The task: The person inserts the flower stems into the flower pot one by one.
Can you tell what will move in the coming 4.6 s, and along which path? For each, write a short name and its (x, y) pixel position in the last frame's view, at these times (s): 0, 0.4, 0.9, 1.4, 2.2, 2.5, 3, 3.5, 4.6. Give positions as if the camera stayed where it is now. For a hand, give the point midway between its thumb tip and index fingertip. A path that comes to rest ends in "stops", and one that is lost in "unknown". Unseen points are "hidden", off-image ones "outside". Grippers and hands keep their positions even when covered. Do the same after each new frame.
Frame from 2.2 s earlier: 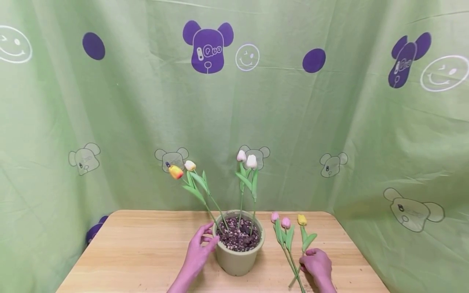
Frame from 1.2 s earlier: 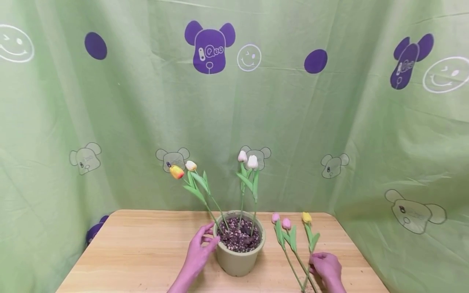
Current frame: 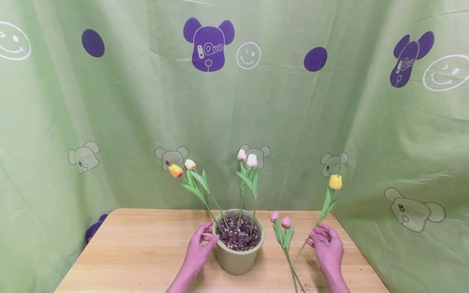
yellow tulip: (322, 216) (313, 205) (299, 197) (284, 192) (261, 196) (256, 197) (249, 199) (245, 202) (240, 202)
right hand: (324, 228) (314, 217) (299, 209) (284, 205) (267, 205) (264, 207) (256, 210) (250, 211) (246, 215)

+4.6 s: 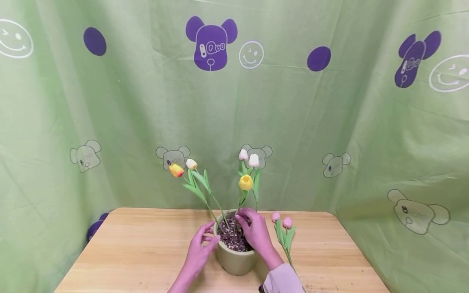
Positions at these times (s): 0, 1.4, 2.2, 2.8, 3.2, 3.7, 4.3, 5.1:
yellow tulip: (241, 202) (238, 201) (235, 199) (233, 197) (228, 197) (226, 199) (224, 198) (221, 198)
right hand: (247, 215) (245, 219) (245, 219) (247, 216) (247, 216) (247, 217) (248, 216) (298, 222)

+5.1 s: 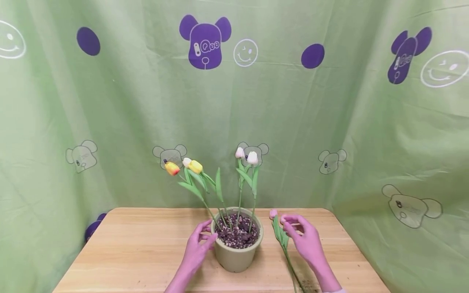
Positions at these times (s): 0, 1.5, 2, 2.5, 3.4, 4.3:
pink tulip: (286, 246) (285, 246) (289, 243) (295, 232) (300, 219) (298, 203)
right hand: (294, 219) (299, 259) (304, 255) (306, 245) (304, 231) (294, 219)

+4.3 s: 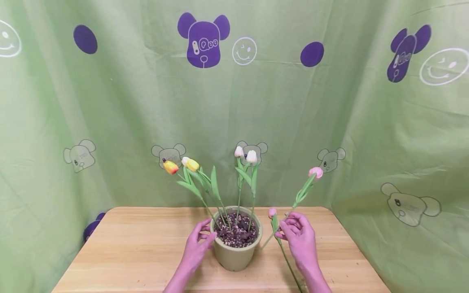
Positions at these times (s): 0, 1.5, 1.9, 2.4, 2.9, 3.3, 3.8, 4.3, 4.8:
pink tulip: (297, 202) (273, 202) (266, 204) (263, 205) (260, 204) (260, 202) (261, 205) stops
right hand: (293, 218) (272, 219) (268, 221) (266, 223) stops

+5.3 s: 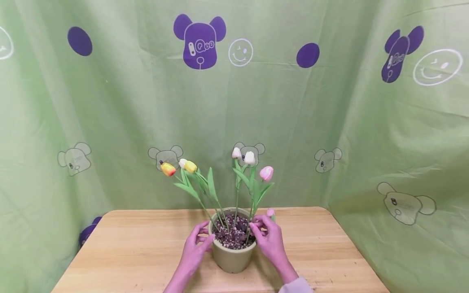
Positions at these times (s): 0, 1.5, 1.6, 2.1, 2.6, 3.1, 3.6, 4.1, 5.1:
pink tulip: (273, 221) (273, 221) (273, 221) (273, 221) (273, 221) (274, 241) (274, 241) (284, 235) (294, 207)
right hand: (262, 222) (294, 221) (296, 223) (299, 236) (295, 252) (292, 257) (292, 259) (296, 250) (295, 225)

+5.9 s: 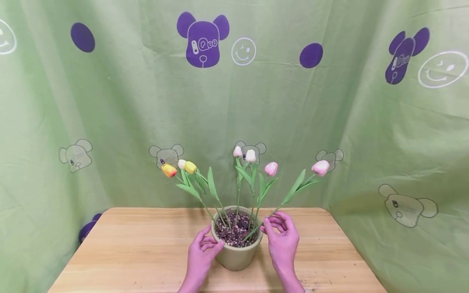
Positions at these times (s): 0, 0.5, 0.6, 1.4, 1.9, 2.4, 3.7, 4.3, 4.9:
pink tulip: (286, 200) (273, 200) (270, 200) (254, 201) (243, 198) (241, 200) (232, 206) (230, 205) (237, 201)
right hand: (279, 216) (265, 218) (263, 218) (251, 221) (247, 224) (245, 226) (242, 232) (240, 231) (241, 224)

